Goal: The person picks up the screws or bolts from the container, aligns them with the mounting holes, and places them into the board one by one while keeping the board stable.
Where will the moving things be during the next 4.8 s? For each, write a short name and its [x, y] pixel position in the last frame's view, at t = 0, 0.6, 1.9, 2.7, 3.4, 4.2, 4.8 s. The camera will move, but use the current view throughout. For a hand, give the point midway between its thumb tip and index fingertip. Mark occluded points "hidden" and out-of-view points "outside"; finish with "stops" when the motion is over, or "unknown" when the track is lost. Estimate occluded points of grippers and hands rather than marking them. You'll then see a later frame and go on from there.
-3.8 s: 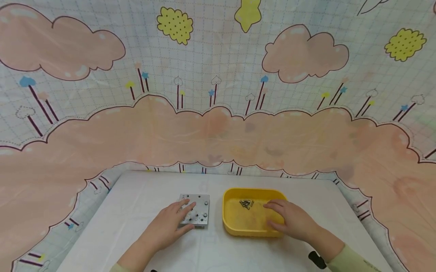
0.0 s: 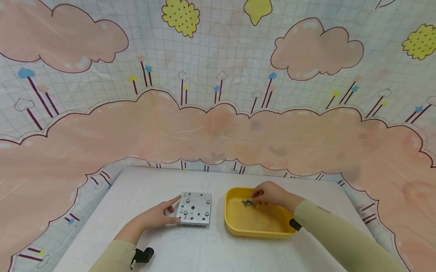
small metal screw: [252, 198] [243, 194] [192, 190] [189, 192] stops
right hand: [247, 200] [237, 194] [188, 189] [184, 192] [183, 195] [200, 181] [235, 189]

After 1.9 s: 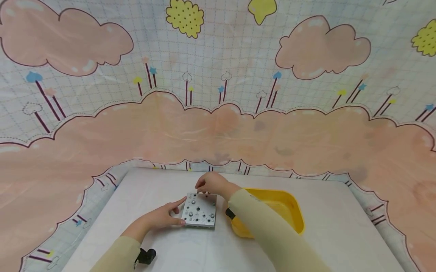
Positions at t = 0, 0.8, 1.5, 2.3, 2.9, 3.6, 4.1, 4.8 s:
right hand: [193, 190] [189, 194] [188, 196] [205, 182] [240, 190] [257, 200] [257, 204] [260, 207]

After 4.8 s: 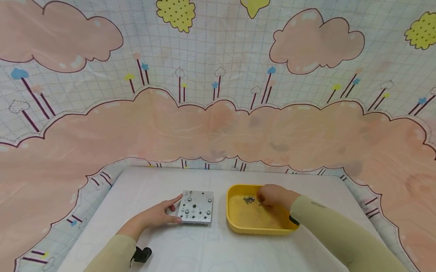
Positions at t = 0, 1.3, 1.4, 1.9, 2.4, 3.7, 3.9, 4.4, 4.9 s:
small metal screw: [260, 202] [254, 194] [253, 191] [243, 189] [219, 187] [203, 191] stops
right hand: [256, 204] [250, 193] [249, 191] [238, 187] [214, 184] [198, 191] [197, 192] [196, 194] [196, 190]

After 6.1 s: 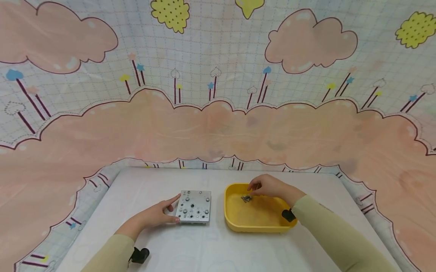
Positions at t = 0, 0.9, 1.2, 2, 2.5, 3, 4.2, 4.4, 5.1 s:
small metal screw: hidden hidden hidden [248, 199] [247, 196] [243, 188] [193, 189] [190, 189] [182, 193]
right hand: [244, 193] [243, 202] [243, 202] [246, 203] [244, 197] [238, 187] [187, 188] [185, 190] [179, 195]

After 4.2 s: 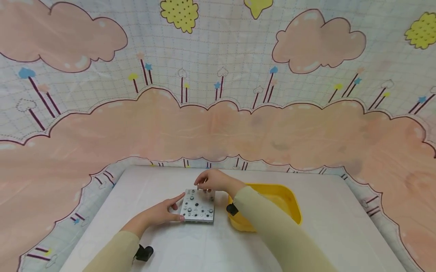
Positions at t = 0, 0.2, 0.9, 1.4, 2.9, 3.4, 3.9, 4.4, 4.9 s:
small metal screw: [198, 187] [195, 187] [187, 191] stops
right hand: [193, 186] [190, 188] [184, 192] [183, 193] [186, 188] [209, 187] [241, 193] [250, 197] [249, 200]

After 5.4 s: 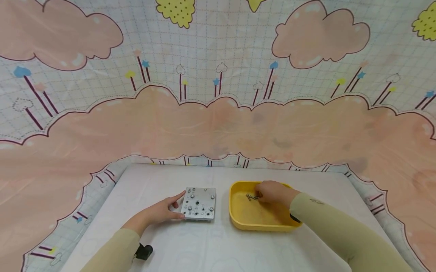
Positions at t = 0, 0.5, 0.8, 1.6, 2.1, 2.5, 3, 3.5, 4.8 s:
small metal screw: hidden [259, 198] [259, 198] [252, 188] [236, 187] [213, 190] [200, 198] [197, 201] [197, 202]
right hand: [253, 199] [254, 201] [254, 201] [247, 188] [230, 187] [208, 189] [195, 197] [193, 201] [216, 191]

